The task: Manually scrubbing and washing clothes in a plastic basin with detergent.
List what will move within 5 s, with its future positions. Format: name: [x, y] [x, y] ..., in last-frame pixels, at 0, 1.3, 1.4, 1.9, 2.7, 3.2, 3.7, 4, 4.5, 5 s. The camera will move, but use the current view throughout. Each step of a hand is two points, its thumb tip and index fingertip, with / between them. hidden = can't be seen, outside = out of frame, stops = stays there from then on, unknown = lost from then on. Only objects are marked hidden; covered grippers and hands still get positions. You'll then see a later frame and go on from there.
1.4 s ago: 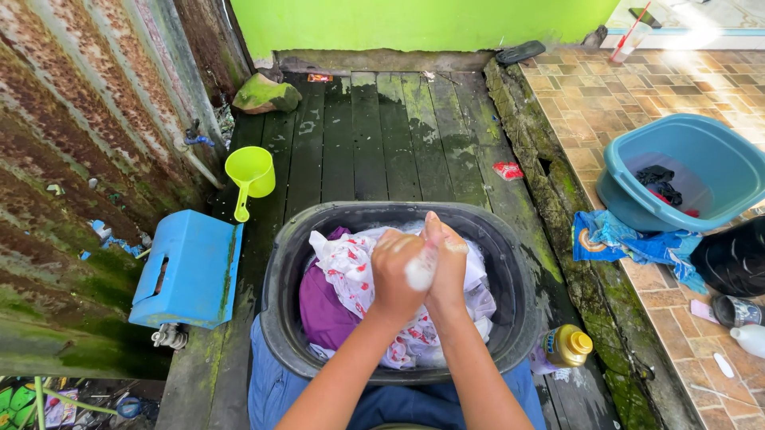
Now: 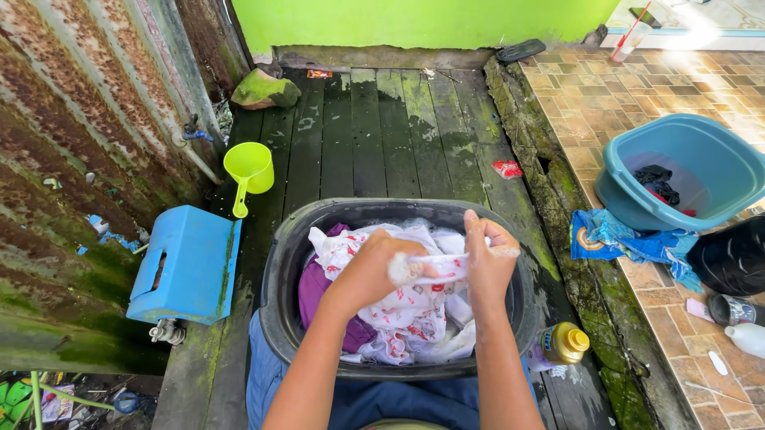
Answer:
left hand: [430, 274]/[428, 261] [414, 225]/[397, 249] [410, 224]/[390, 250] [420, 255]/[415, 249] [413, 254]/[413, 245] [392, 247]/[384, 244] [417, 263]/[388, 248] [414, 246]/[400, 243] [441, 257]/[419, 264] [417, 235]/[409, 247]
right hand: [472, 214]/[471, 247] [439, 222]/[432, 249] [441, 220]/[434, 249] [442, 221]/[432, 240] [427, 233]/[422, 254] [458, 225]/[467, 246] [456, 231]/[458, 241] [439, 239]/[440, 241] [431, 227]/[421, 251] [432, 227]/[418, 244]

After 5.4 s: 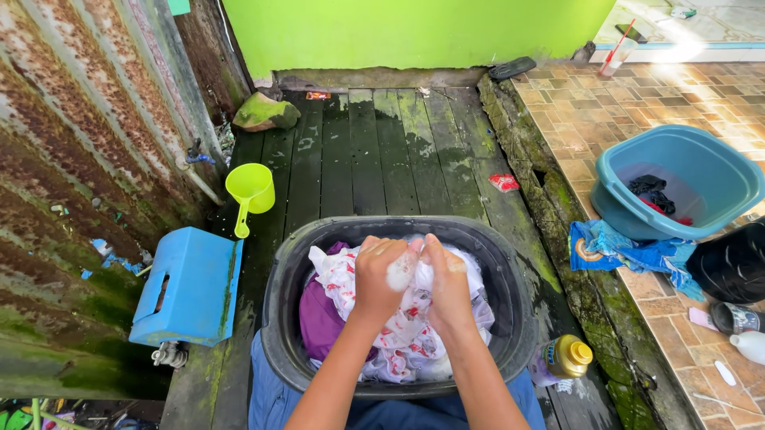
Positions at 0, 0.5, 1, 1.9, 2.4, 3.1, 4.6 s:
left hand: [420, 247]/[408, 260] [397, 240]/[373, 261] [412, 247]/[404, 256] [432, 271]/[408, 272] [421, 279]/[396, 266] [426, 247]/[417, 253] [405, 233]/[385, 253]
right hand: [433, 242]/[423, 258] [419, 259]/[424, 269] [426, 240]/[419, 258] [444, 240]/[437, 242] [436, 254]/[431, 262] [438, 238]/[435, 259] [429, 239]/[427, 253]

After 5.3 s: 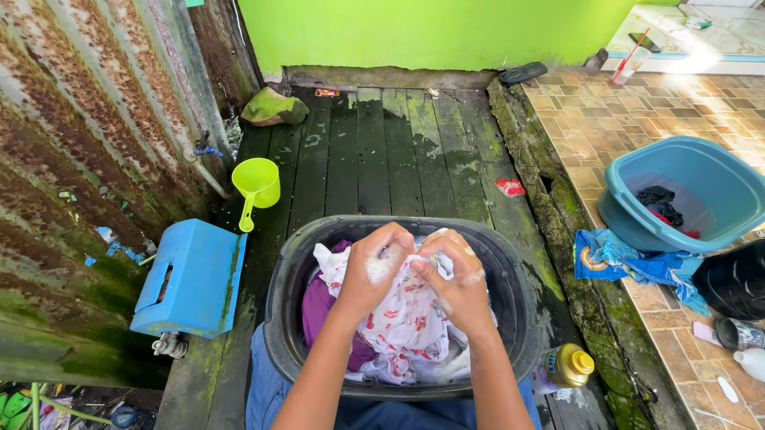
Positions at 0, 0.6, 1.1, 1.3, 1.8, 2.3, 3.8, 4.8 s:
white garment with red print: [404, 307] [403, 303] [409, 302] [408, 304] [389, 303] [406, 312] [405, 314] [409, 309]
left hand: [410, 240]/[406, 250] [378, 230]/[386, 262] [399, 245]/[376, 255] [415, 240]/[396, 261] [446, 267]/[429, 289] [418, 243]/[402, 258] [421, 248]/[410, 269] [403, 238]/[383, 270]
right hand: [409, 265]/[420, 261] [458, 250]/[453, 259] [463, 264]/[462, 269] [457, 241]/[445, 248] [444, 243]/[437, 269] [426, 251]/[404, 246] [431, 250]/[426, 268] [473, 261]/[449, 268]

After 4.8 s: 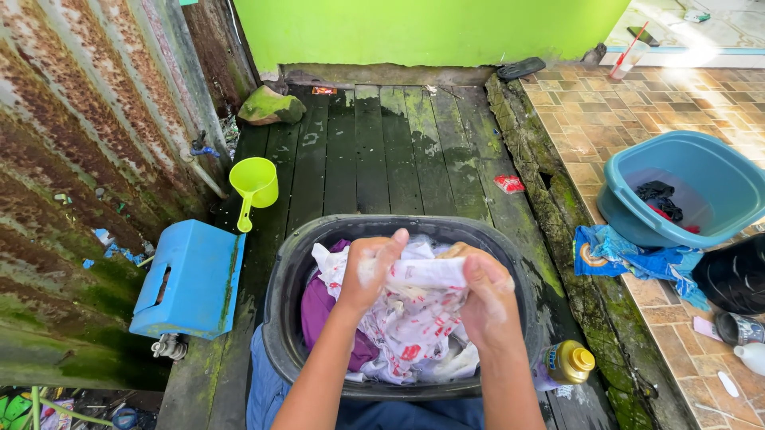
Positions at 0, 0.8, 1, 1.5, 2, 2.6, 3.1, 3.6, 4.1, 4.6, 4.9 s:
white garment with red print: [409, 311] [398, 319] [390, 315] [395, 318] [398, 321] [401, 319] [400, 320] [434, 312] [420, 267] [404, 294] [408, 292]
left hand: [402, 238]/[382, 270] [419, 252]/[412, 275] [427, 264]/[427, 271] [412, 248]/[401, 273] [420, 251]/[407, 275] [402, 239]/[389, 263] [402, 250]/[390, 277] [411, 282]/[416, 266] [332, 239]/[335, 225] [353, 261]/[332, 251] [344, 252]/[328, 247]
right hand: [473, 261]/[449, 268] [426, 250]/[413, 263] [425, 251]/[419, 267] [425, 253]/[417, 274] [426, 254]/[418, 275] [412, 259]/[418, 270] [407, 279]/[407, 285] [524, 264]/[518, 278] [619, 270]/[627, 288] [478, 274]/[485, 259] [471, 272]/[504, 237]

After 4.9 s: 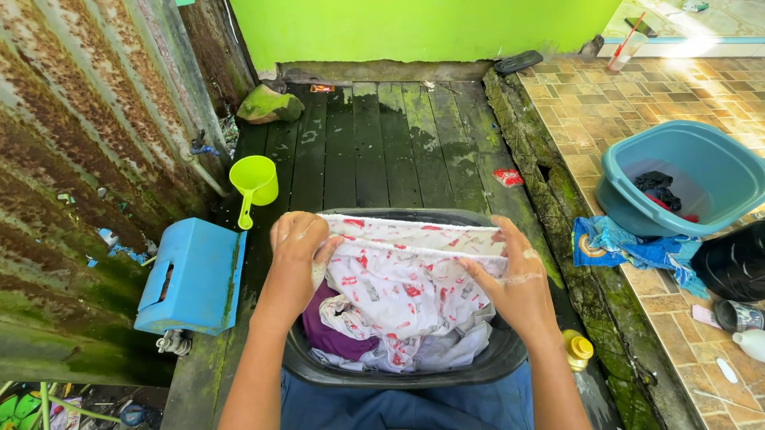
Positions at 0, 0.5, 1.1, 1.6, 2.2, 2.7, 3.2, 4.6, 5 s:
white garment with red print: [404, 281] [405, 291] [402, 298] [404, 295] [397, 301] stops
left hand: [341, 243]/[324, 238] [339, 249]/[334, 239] [371, 255]/[362, 247] [357, 250]/[343, 251] [373, 255]/[356, 252] [411, 256]/[402, 263] [419, 253]/[405, 275] [408, 253]/[385, 271] [394, 250]/[369, 266]
right hand: [465, 261]/[497, 226] [472, 258]/[487, 235] [425, 258]/[420, 259] [443, 246]/[436, 259] [394, 281]/[402, 267] [429, 231]/[415, 245] [429, 236]/[421, 267] [401, 273]/[405, 272] [396, 293]/[403, 267]

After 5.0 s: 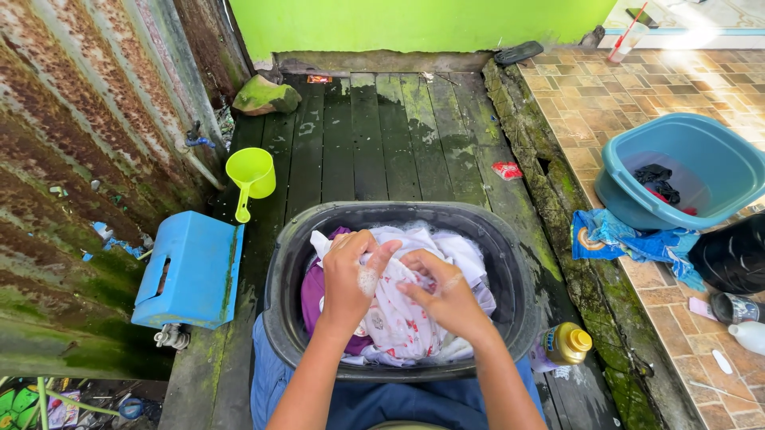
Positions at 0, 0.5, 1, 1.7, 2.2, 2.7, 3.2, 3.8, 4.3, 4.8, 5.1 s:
left hand: [397, 245]/[371, 261] [420, 245]/[406, 256] [417, 251]/[407, 276] [416, 246]/[407, 269] [427, 252]/[416, 278] [414, 246]/[407, 267] [409, 246]/[401, 270] [419, 250]/[412, 268] [423, 259]/[404, 279] [396, 241]/[378, 269] [436, 264]/[409, 279]
right hand: [398, 288]/[404, 262] [435, 246]/[427, 252] [429, 240]/[420, 268] [427, 241]/[414, 267] [427, 240]/[422, 272] [423, 246]/[419, 272] [423, 248]/[419, 274] [432, 250]/[423, 274] [436, 254]/[424, 271] [419, 287]/[418, 274] [438, 248]/[430, 263]

